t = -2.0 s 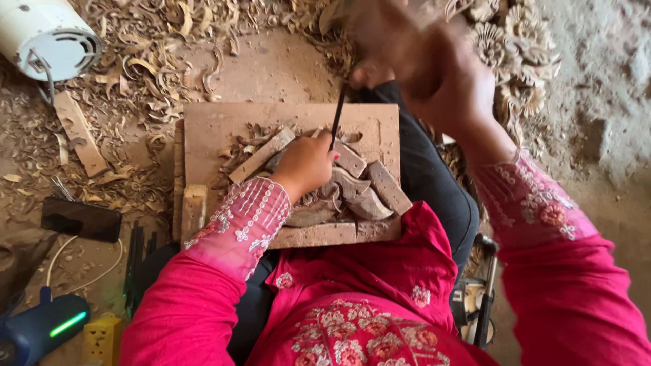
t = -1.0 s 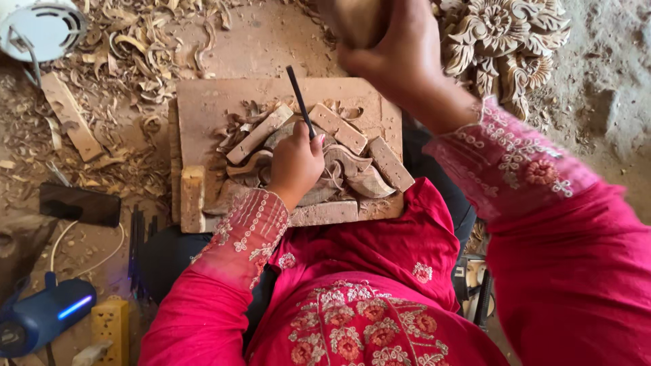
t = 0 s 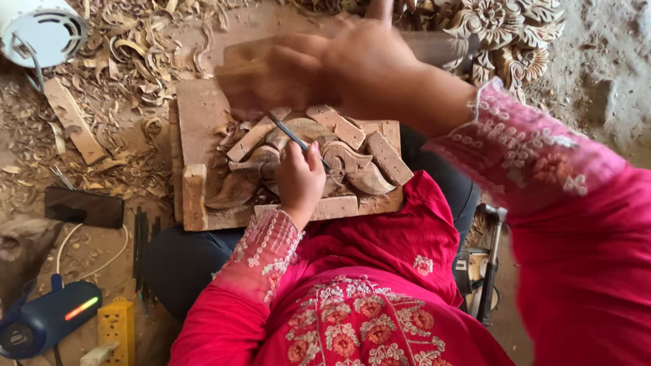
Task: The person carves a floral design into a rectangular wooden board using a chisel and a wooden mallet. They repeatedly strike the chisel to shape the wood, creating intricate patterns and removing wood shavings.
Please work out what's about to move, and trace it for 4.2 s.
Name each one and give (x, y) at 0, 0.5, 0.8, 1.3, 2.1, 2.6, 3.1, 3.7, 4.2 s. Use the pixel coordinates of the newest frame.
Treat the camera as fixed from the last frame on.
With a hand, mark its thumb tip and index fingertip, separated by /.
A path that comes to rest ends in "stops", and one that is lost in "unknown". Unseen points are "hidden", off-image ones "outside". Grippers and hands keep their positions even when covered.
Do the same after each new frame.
thin dark metal chisel: (298, 141) (281, 157) (310, 218) (349, 179) (292, 160) (307, 151) (290, 133) (304, 138) (315, 134)
wooden block mallet: (305, 69) (234, 83) (269, 121) (404, 173) (395, 177) (307, 89) (358, 44) (380, 57) (344, 78)
left hand: (315, 147)/(305, 151) (308, 156)/(301, 158) (334, 194)/(330, 188) (356, 186)/(353, 187) (322, 157)/(313, 158) (325, 154)/(315, 151) (319, 152)/(312, 151) (325, 148)/(316, 149) (330, 148)/(320, 144)
right hand: (314, 80)/(279, 24) (281, 120)/(220, 63) (314, 153)/(278, 87) (411, 216)/(430, 151) (402, 217)/(418, 156) (344, 120)/(316, 64) (369, 113)/(404, 12) (380, 126)/(433, 27) (367, 104)/(360, 33)

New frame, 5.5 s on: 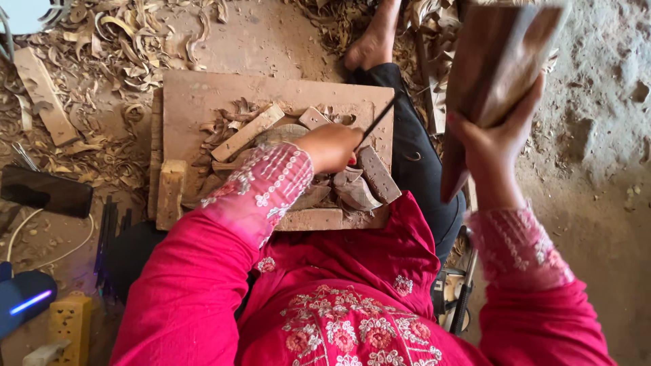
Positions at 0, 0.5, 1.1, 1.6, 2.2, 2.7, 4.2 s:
thin dark metal chisel: (366, 132) (390, 156) (372, 180) (364, 194) (370, 207) (286, 194) (308, 148)
wooden block mallet: (495, 76) (504, 140) (465, 202) (461, 233) (455, 235) (445, 222) (443, 167)
left hand: (347, 157)/(351, 149) (356, 169)/(360, 167) (394, 184)/(404, 174) (415, 198)/(407, 200) (406, 219)/(393, 219) (342, 198)/(335, 191) (326, 149)/(318, 145)
right hand: (447, 127)/(508, 71) (458, 180)/(525, 146) (440, 236)/(507, 200) (441, 271)/(506, 213) (432, 279)/(496, 226) (427, 261)/(478, 205) (428, 209)/(499, 157)

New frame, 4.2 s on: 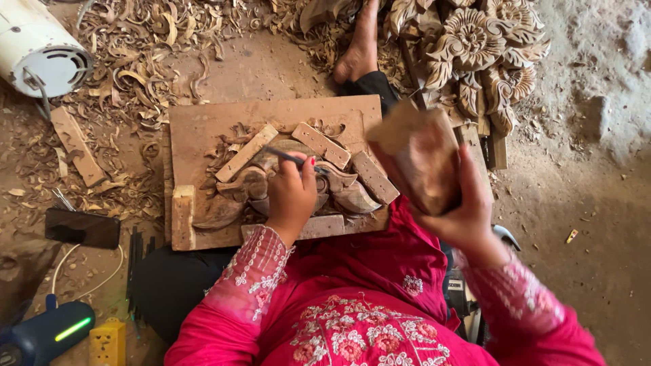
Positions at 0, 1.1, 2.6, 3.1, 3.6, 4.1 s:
thin dark metal chisel: (295, 160) (329, 127) (303, 163) (382, 222) (379, 196) (364, 179)
wooden block mallet: (419, 161) (387, 26) (281, 104) (465, 196) (469, 209) (502, 196)
left hand: (312, 158)/(304, 155) (333, 137)/(325, 127) (315, 157)/(308, 159) (391, 230)/(384, 223) (391, 200)/(383, 201) (389, 176)/(384, 181)
right hand: (413, 203)/(467, 143) (379, 59)/outside (316, 125)/(266, 77) (450, 225)/(493, 176) (454, 240)/(510, 193) (446, 245)/(502, 179)

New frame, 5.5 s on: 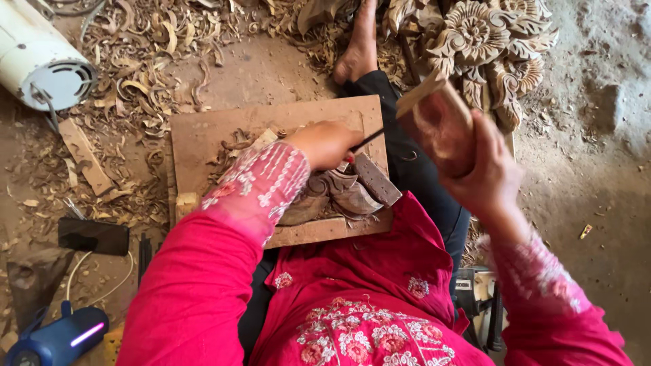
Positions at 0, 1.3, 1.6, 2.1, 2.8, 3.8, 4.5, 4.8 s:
thin dark metal chisel: (356, 147) (288, 144) (329, 238) (326, 224) (308, 214) (298, 185) (299, 159) (302, 158)
wooden block mallet: (439, 127) (385, 150) (368, 207) (382, 208) (408, 245) (429, 189) (410, 150) (363, 149)
left hand: (348, 152)/(354, 147) (287, 163)/(288, 154) (318, 238)/(332, 226) (335, 233)/(329, 228) (323, 222)/(321, 221) (325, 186)/(321, 189) (300, 160)/(306, 157) (296, 162)/(300, 163)
right hand: (448, 156)/(490, 113) (390, 189)/(413, 124) (373, 250)/(395, 192) (385, 249)/(408, 190) (402, 280)/(412, 242) (384, 235)/(435, 166) (389, 192)/(449, 122) (364, 185)/(400, 135)

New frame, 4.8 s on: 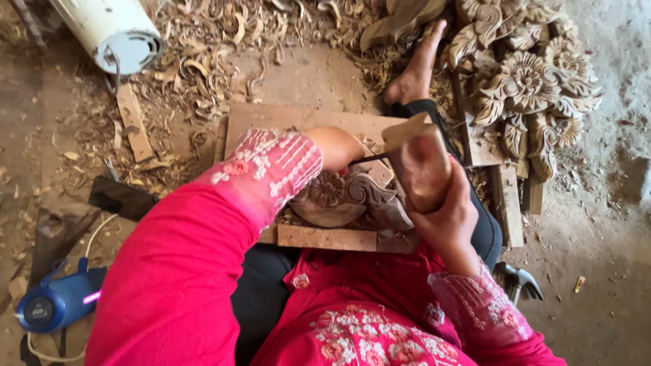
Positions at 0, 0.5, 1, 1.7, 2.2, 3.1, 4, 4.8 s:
thin dark metal chisel: (358, 161) (349, 150) (343, 137) (333, 133) (327, 135) (329, 136) (347, 159) (345, 183)
wooden block mallet: (419, 165) (448, 126) (446, 96) (385, 88) (450, 41) (388, 87) (434, 144) (403, 202)
left hand: (353, 163)/(354, 166) (341, 159)/(347, 150) (342, 149)/(340, 137) (336, 144)/(330, 133) (332, 145)/(326, 133) (329, 151)/(322, 141) (332, 172)/(338, 168) (326, 183)/(329, 182)
right hand: (412, 199)/(460, 158) (421, 166)/(489, 123) (416, 139)/(472, 91) (398, 111)/(420, 55) (407, 82)/(475, 32) (401, 119)/(415, 66) (417, 181)/(454, 129) (398, 242)/(435, 169)

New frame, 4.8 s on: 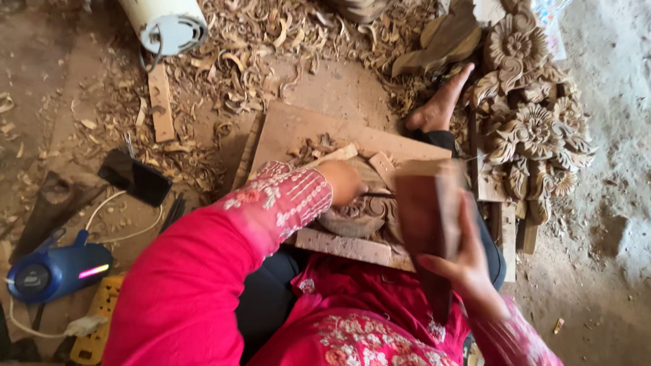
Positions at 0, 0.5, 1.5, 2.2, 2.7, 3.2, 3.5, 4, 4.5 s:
thin dark metal chisel: (366, 193) (345, 197) (286, 173) (321, 162) (306, 151) (330, 142) (338, 137) (343, 139) (352, 150)
wooden block mallet: (430, 219) (475, 230) (405, 227) (405, 227) (413, 203) (410, 71) (410, 62) (398, 59) (408, 97)
left hand: (349, 191)/(350, 190) (339, 198)/(345, 198) (282, 177)/(278, 176) (327, 171)/(329, 166) (321, 158)/(313, 154) (334, 154)/(331, 151) (341, 149)/(337, 142) (347, 152)/(340, 146) (354, 158)/(347, 151)
right hand: (421, 256)/(464, 192) (426, 270)/(483, 218) (404, 268)/(419, 221) (406, 268)/(418, 223) (413, 244)/(439, 194) (397, 123)/(443, 49) (404, 108)/(397, 46) (409, 107)/(425, 44) (424, 126)/(445, 63)

